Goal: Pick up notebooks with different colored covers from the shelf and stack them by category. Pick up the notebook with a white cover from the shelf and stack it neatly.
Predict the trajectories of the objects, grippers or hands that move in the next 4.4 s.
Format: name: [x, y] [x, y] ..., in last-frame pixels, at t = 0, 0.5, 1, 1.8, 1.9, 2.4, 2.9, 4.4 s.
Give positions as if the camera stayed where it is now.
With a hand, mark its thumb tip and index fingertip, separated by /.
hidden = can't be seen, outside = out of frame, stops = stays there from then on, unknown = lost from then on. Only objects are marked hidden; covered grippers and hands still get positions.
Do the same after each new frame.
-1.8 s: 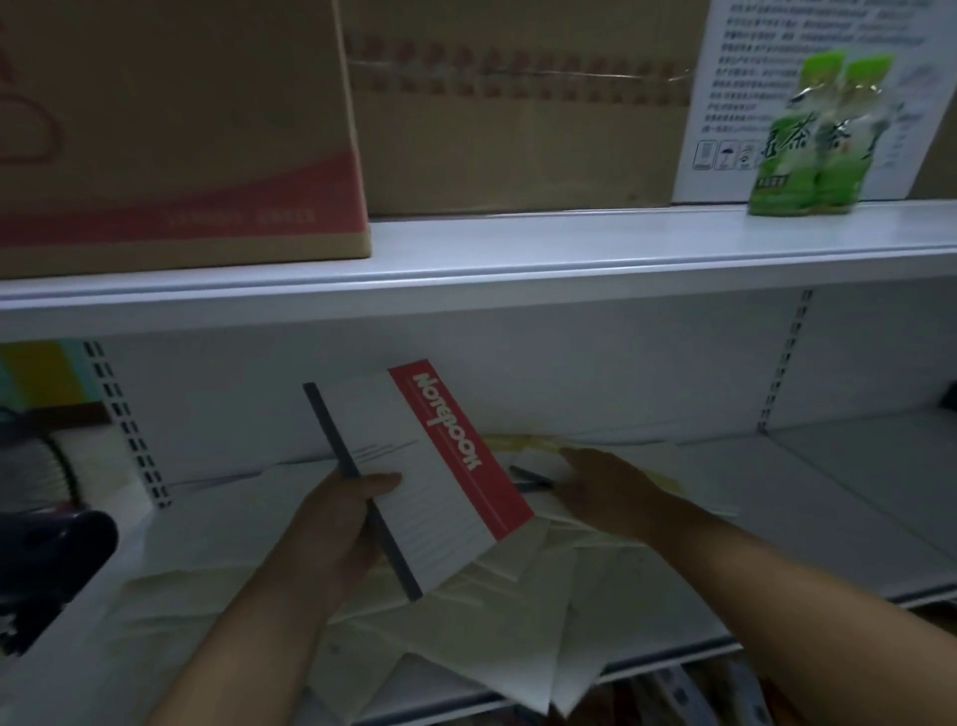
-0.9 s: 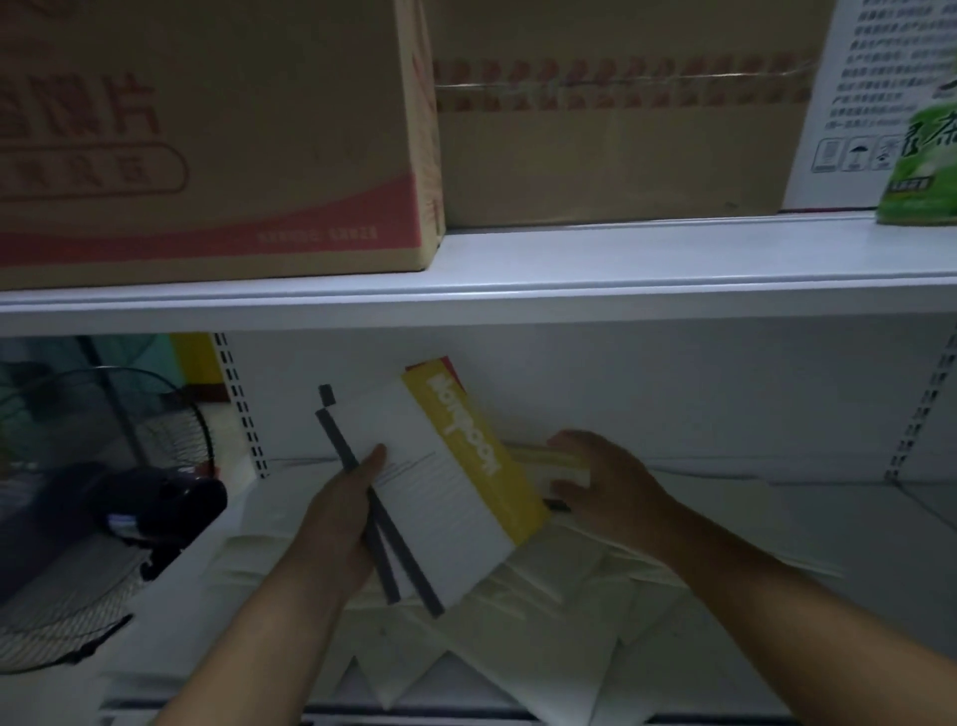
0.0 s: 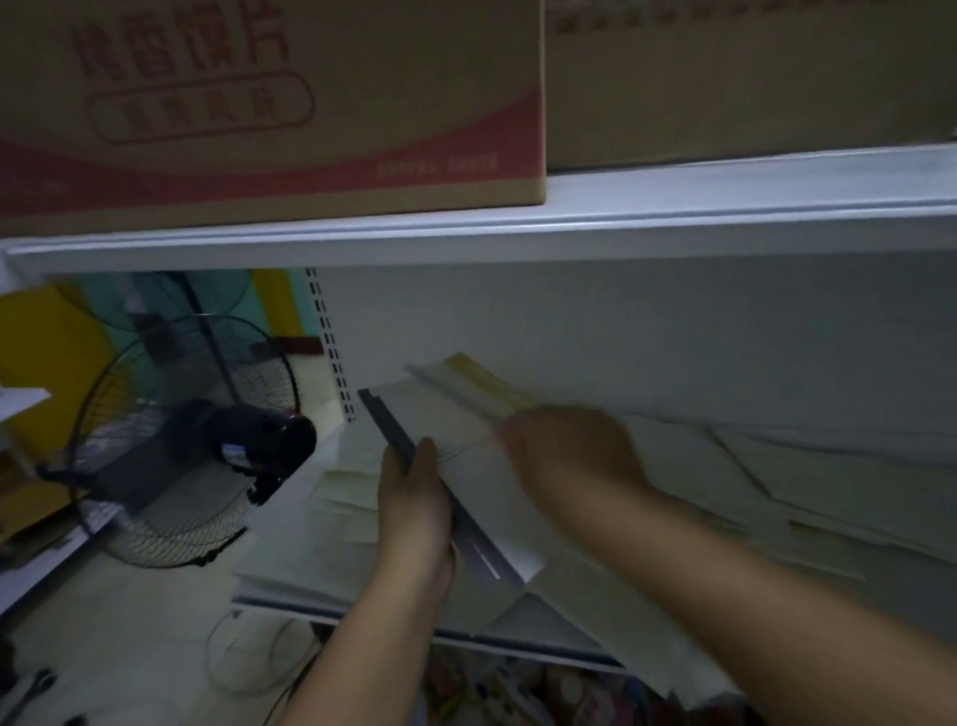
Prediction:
yellow and white notebooks: [456, 479] [623, 526] outside outside outside outside outside hidden
yellow and white notebook: [476, 389] [636, 516] outside outside outside outside outside hidden
left hand: [427, 433]/[440, 415] [567, 449]/[582, 444] outside outside outside outside outside outside/[951, 500]
right hand: [504, 410]/[509, 422] [678, 509]/[723, 459] outside unknown

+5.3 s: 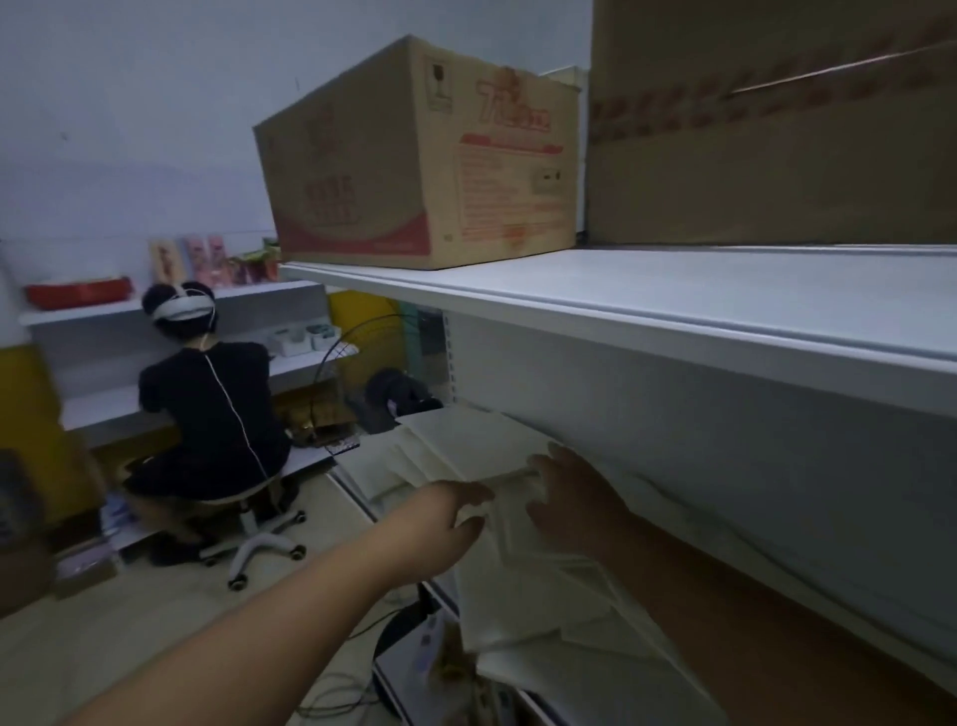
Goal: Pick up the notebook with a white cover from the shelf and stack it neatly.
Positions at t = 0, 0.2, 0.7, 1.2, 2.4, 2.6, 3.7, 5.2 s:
stack of white notebooks: [476, 442] [476, 442] [467, 453] [500, 481] [599, 531] [608, 535] [681, 676] hidden
left hand: [485, 511]/[493, 484] [438, 468]/[446, 465] [432, 448]/[447, 441] [465, 468]/[472, 455] [571, 461]/[584, 459] [576, 467]/[586, 472] [671, 582]/[702, 562] unknown
right hand: [524, 497]/[527, 446] [492, 487]/[488, 440] [459, 500]/[449, 474] [593, 530]/[613, 514] [723, 643]/[755, 604] [735, 644]/[752, 609] [772, 680]/outside unknown

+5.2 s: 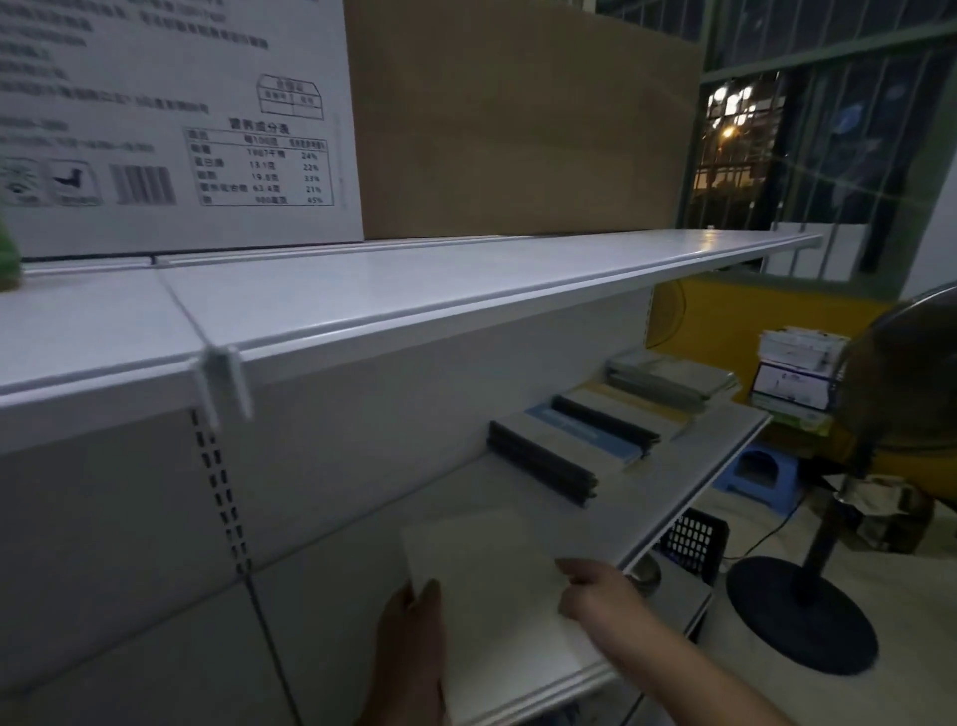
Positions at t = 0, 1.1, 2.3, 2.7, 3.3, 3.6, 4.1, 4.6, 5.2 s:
stack of white notebooks: [501, 614] [470, 520] [478, 501] stops
left hand: [433, 589]/[437, 591] [545, 544]/[431, 512] outside unknown
right hand: [559, 616]/[532, 580] [528, 506]/[512, 488] [321, 640]/[272, 576] unknown

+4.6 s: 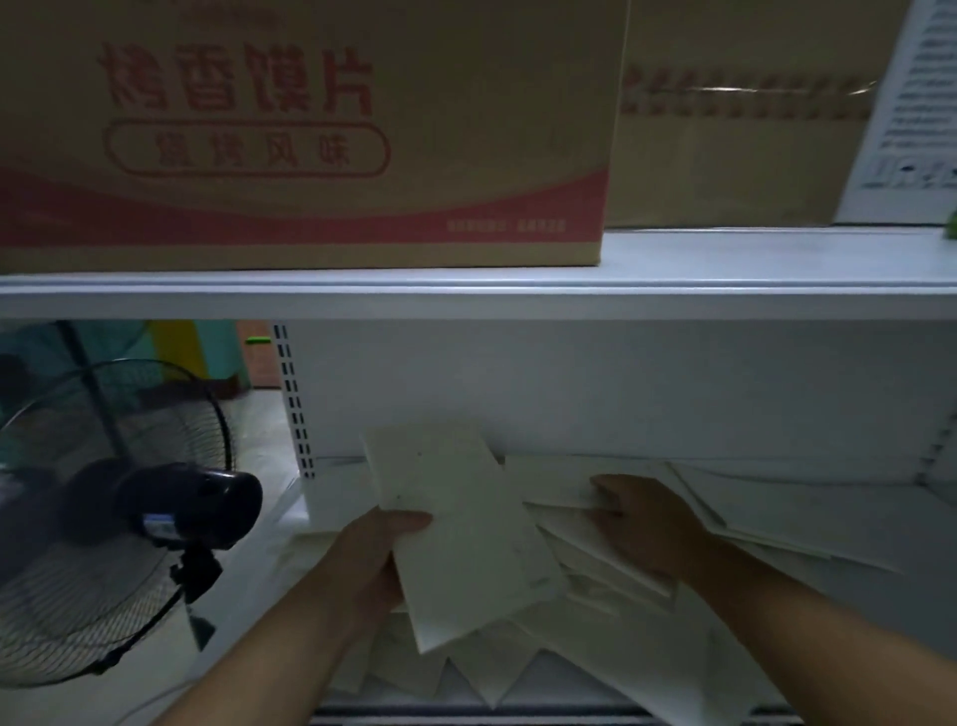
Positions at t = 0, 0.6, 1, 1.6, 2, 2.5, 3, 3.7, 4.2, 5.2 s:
stack of white notebooks: [461, 531] [422, 456] [404, 523] [488, 484] [703, 587] outside outside outside outside outside
left hand: [448, 521]/[452, 491] [424, 469]/[432, 453] [359, 477]/[377, 473] [482, 443]/[501, 435] [709, 526]/[733, 531] outside outside outside outside [945, 513]/[880, 468]
right hand: [593, 502]/[592, 480] [409, 503]/[409, 514] [532, 524]/[541, 497] [486, 441]/[499, 460] [856, 563]/[848, 523] outside outside outside outside outside

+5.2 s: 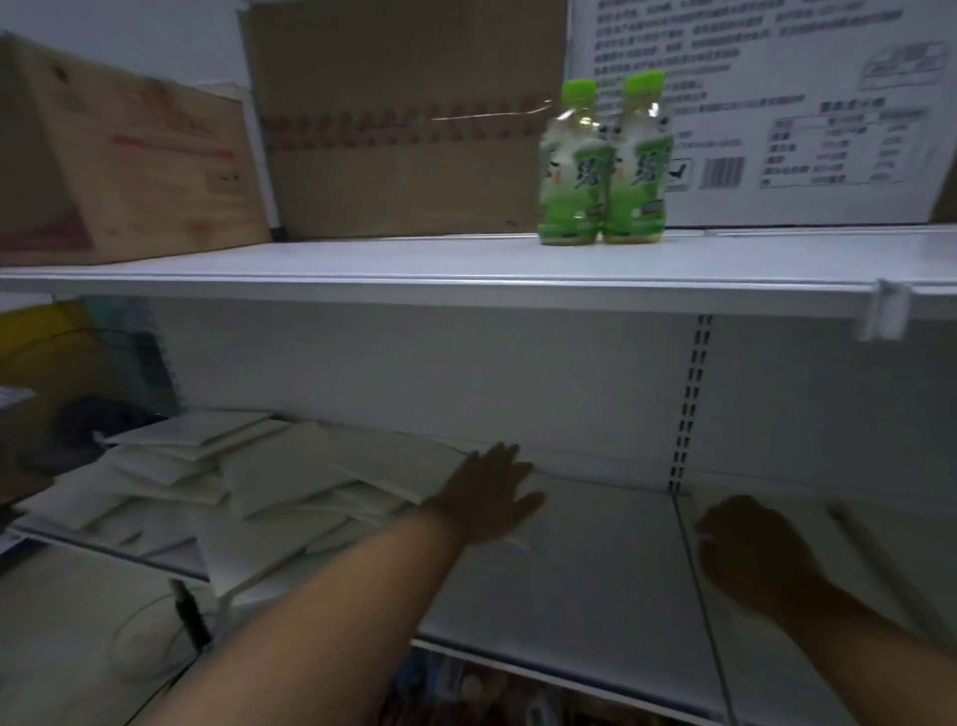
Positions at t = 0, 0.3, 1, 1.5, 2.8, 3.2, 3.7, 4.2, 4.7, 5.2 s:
stack of white notebooks: [411, 467] [411, 467] [350, 441] [236, 469] [49, 460] [78, 446] [203, 433] [494, 568] [622, 557] [615, 547]
left hand: [538, 493]/[530, 453] [393, 487]/[397, 449] [356, 450]/[372, 451] [212, 458]/[228, 452] outside [6, 400]/[23, 395] [155, 413]/[163, 399] [412, 528]/[432, 509] [579, 630]/[574, 507] [581, 592]/[558, 498]
right hand: [696, 534]/[690, 516] [490, 536]/[490, 478] [321, 486]/[333, 464] [448, 550]/[442, 508] [191, 439]/[206, 443] [129, 354]/[155, 370] [132, 423]/[167, 413] [496, 583]/[496, 557] [653, 575]/[647, 565] [661, 547]/[681, 530]

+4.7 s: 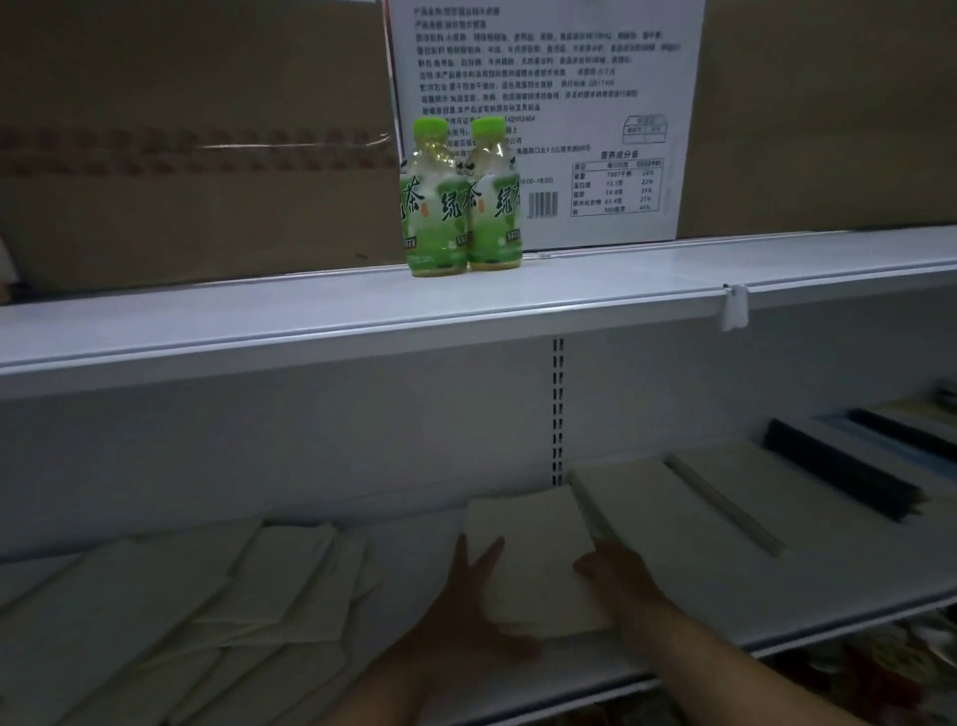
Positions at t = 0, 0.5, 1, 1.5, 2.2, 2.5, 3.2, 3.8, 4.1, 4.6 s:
stack of white notebooks: [535, 561] [522, 555] [518, 546] [533, 518] stops
left hand: [554, 651]/[492, 530] [534, 612]/[472, 526] [523, 605]/[476, 538] [295, 508]/[287, 468] outside outside outside outside outside outside
right hand: [576, 567]/[567, 560] [572, 538]/[579, 517] [576, 569]/[577, 582] [315, 597]/[295, 537] [98, 621]/[112, 586] [70, 541]/[73, 519] outside outside [21, 620]/[101, 567] outside/[33, 528]

